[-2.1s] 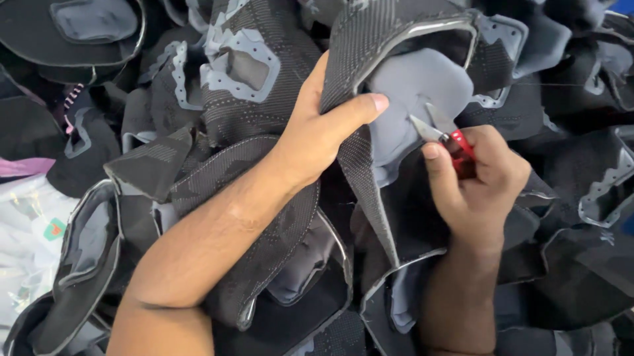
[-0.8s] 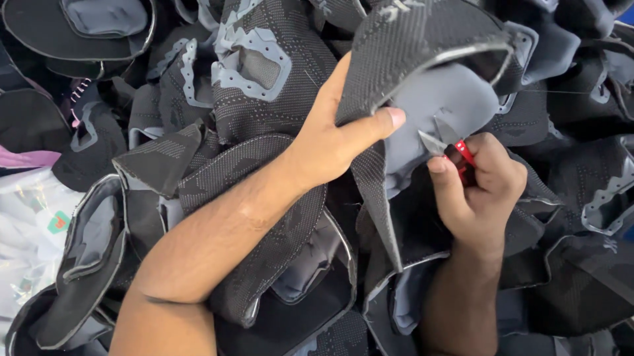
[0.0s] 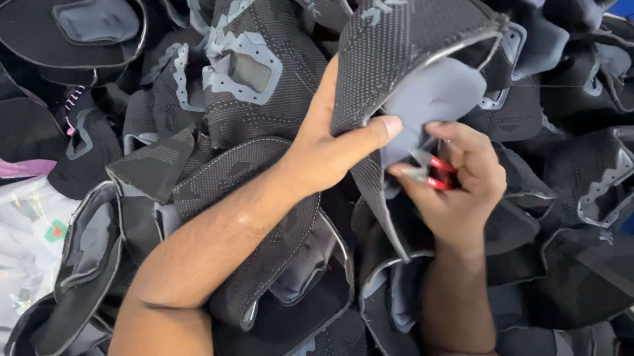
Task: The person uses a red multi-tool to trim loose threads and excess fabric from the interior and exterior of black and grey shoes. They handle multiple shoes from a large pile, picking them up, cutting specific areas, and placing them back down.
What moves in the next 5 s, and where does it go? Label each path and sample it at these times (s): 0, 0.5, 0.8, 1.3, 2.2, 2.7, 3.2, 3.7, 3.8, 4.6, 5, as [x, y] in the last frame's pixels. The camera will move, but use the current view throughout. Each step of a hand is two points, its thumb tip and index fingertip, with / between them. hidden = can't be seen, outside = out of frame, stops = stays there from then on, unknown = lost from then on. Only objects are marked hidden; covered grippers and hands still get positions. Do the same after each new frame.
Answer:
red thread snips: [432, 171] [527, 177] [523, 174] [448, 162] [504, 150] [498, 153] [551, 167] [453, 141] [445, 141] [441, 148] [454, 145]
black and grey shoe upper: [411, 94] [389, 103] [394, 108] [384, 112] [453, 94] [440, 107] [462, 107] [340, 55] [353, 60] [366, 60] [380, 68]
left hand: [388, 124]/[378, 60] [355, 105]/[350, 44] [366, 116]/[359, 49] [318, 101]/[342, 33] [366, 136]/[409, 66] [350, 119]/[420, 76] [408, 180]/[428, 115] [359, 91]/[341, 35] [372, 99]/[348, 38] [394, 129]/[360, 39] [388, 134]/[373, 45]
right hand: [392, 167]/[437, 133] [472, 148]/[485, 151] [468, 147]/[476, 159] [413, 171]/[427, 156] [471, 139]/[471, 159] [461, 140]/[461, 147] [522, 137]/[511, 140] [443, 151]/[451, 155] [427, 144]/[445, 148] [422, 153]/[436, 164] [433, 146]/[453, 151]

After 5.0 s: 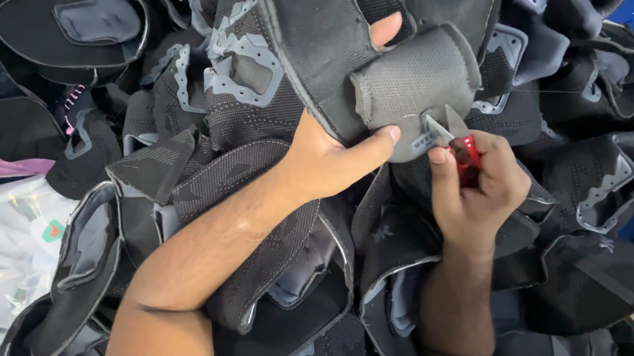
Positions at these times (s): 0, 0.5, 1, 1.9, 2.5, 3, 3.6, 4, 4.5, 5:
red thread snips: [459, 144] [449, 148] [486, 146] [502, 148] [524, 147] [488, 141] [494, 149] [498, 154] [507, 178] [467, 153]
black and grey shoe upper: [386, 64] [394, 69] [376, 58] [377, 64] [373, 60] [373, 61] [392, 65] [408, 75] [393, 64] [375, 51]
left hand: [393, 132]/[380, 40] [387, 137]/[386, 31] [376, 124]/[372, 41] [407, 151]/[376, 69] [398, 139]/[375, 63] [385, 134]/[375, 63] [386, 142]/[383, 72] [390, 152]/[395, 82] [386, 144]/[389, 72] [383, 127]/[372, 58]
right hand: [437, 145]/[457, 151] [427, 149]/[448, 164] [479, 160]/[469, 160] [497, 168]/[473, 163] [500, 158]/[487, 159] [481, 153]/[470, 156] [508, 156]/[486, 153] [499, 164]/[476, 165] [510, 172]/[493, 166] [449, 161]/[468, 180]

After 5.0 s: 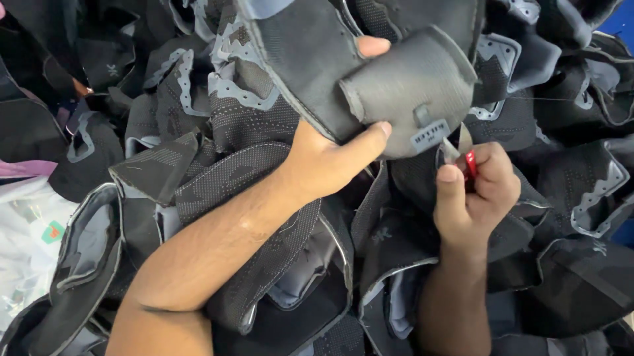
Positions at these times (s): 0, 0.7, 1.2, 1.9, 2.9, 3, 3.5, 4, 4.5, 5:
red thread snips: [463, 158] [486, 159] [577, 158] [577, 148] [599, 157] [608, 164] [574, 174] hidden hidden hidden
black and grey shoe upper: [376, 59] [383, 61] [387, 59] [429, 136] [444, 140] [447, 143] [438, 104] [461, 164] [473, 168] [447, 157]
left hand: [383, 131]/[374, 65] [389, 131]/[381, 65] [390, 133]/[404, 85] [366, 103]/[369, 96] [403, 147]/[389, 44] [401, 132]/[398, 71] [384, 201]/[411, 180] [393, 134]/[391, 122] [400, 156]/[392, 140] [345, 109]/[373, 107]
right hand: [445, 165]/[464, 185] [483, 170]/[464, 178] [578, 185]/[515, 190] [576, 160]/[522, 177] [563, 150]/[523, 105] [542, 174]/[548, 134] [573, 200]/[530, 165] [541, 182]/[501, 160] [530, 164]/[501, 155] [555, 165]/[520, 173]

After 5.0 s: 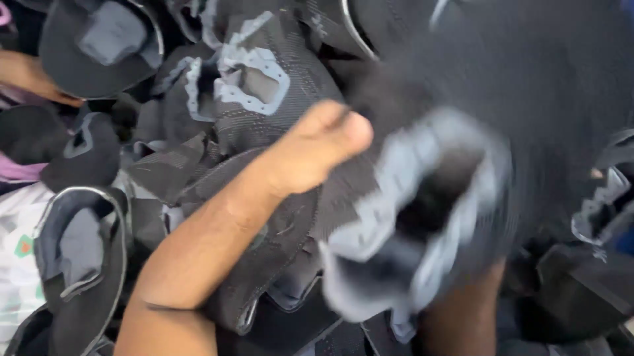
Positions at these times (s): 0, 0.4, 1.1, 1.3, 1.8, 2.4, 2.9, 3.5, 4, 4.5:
red thread snips: hidden [524, 180] [523, 147] [504, 141] [475, 326] [454, 193] [471, 226] hidden hidden hidden
black and grey shoe upper: [456, 168] [391, 84] hidden hidden hidden hidden hidden hidden hidden hidden
black and grey shoe upper: [419, 40] [419, 40] [419, 40] [419, 40] [357, 212] [373, 226] [346, 251] [405, 248] [343, 252] [355, 267]
black and grey shoe upper: hidden hidden hidden hidden [475, 52] [486, 73] [445, 82] stops
left hand: [357, 120]/[383, 119] [243, 46]/[261, 18] [395, 125]/[399, 94] [398, 146]/[401, 116] [266, 40]/[338, 45] [308, 60]/[398, 64] [368, 126]/[383, 153] [352, 223]/[376, 207] [347, 189]/[382, 186] [362, 220]/[401, 199]
right hand: [562, 180]/[526, 186] [561, 169]/[525, 186] [527, 131]/[552, 106] [494, 122]/[533, 93] [461, 348]/[451, 354] [434, 178]/[432, 144] [446, 207]/[436, 172] [483, 252]/[438, 229] [419, 211]/[396, 216] [409, 217]/[399, 195]

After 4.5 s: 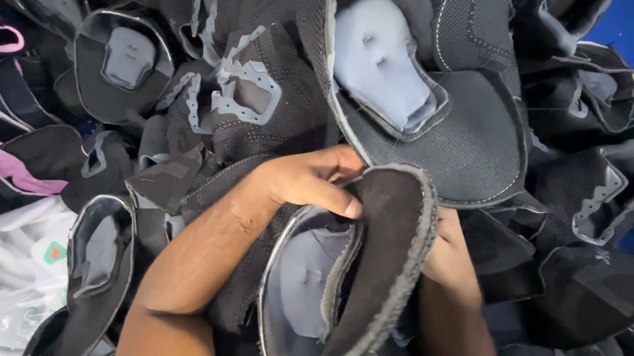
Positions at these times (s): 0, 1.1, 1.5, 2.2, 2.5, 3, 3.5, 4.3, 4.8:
red thread snips: hidden hidden [474, 196] [520, 176] [498, 178] [460, 190] [541, 220] [452, 190] [430, 222]
black and grey shoe upper: [347, 262] [438, 125] [430, 99] [390, 169] [377, 164] [367, 178] [418, 175] [393, 173] [384, 151]
left hand: [352, 216]/[392, 194] [338, 134]/[337, 131] [389, 175]/[398, 152] [304, 115]/[365, 49] [312, 123]/[346, 56] [337, 160]/[367, 45] [339, 194]/[362, 69] [348, 199]/[378, 84] [364, 120]/[370, 101]
right hand: [403, 213]/[392, 192] [465, 220]/[478, 176] [437, 189]/[459, 171] [477, 179]/[493, 131] [477, 174]/[483, 149] [434, 176]/[471, 145] [488, 188]/[547, 184] [420, 183]/[438, 162] [460, 258]/[432, 204]

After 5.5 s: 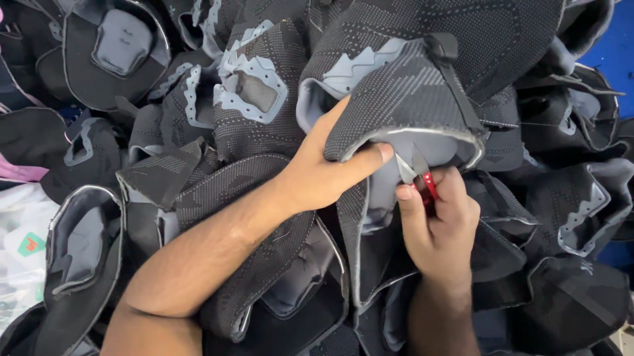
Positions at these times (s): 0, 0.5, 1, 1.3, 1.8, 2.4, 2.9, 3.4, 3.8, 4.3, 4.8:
red thread snips: [421, 180] [438, 180] [430, 181] [440, 183] [422, 181] [530, 194] [479, 186] [441, 179] [415, 180] [418, 186] [459, 176]
black and grey shoe upper: [406, 153] [390, 140] [399, 151] [402, 156] [397, 142] [381, 133] [425, 92] [414, 91] [414, 83] [424, 90] [412, 77]
left hand: [385, 150]/[394, 105] [356, 120]/[362, 83] [371, 136]/[380, 96] [376, 157]/[390, 101] [366, 133]/[378, 91] [350, 124]/[363, 85] [378, 129]/[393, 114] [358, 106]/[373, 94] [360, 101]/[361, 101] [361, 112]/[362, 127] [355, 116]/[371, 112]
right hand: [405, 184]/[419, 190] [417, 174]/[436, 182] [410, 176]/[434, 185] [425, 187]/[434, 195] [398, 183]/[420, 191] [509, 208]/[494, 191] [460, 173]/[462, 187] [428, 178]/[443, 180] [395, 179]/[418, 171] [401, 186]/[418, 190] [439, 170]/[448, 186]

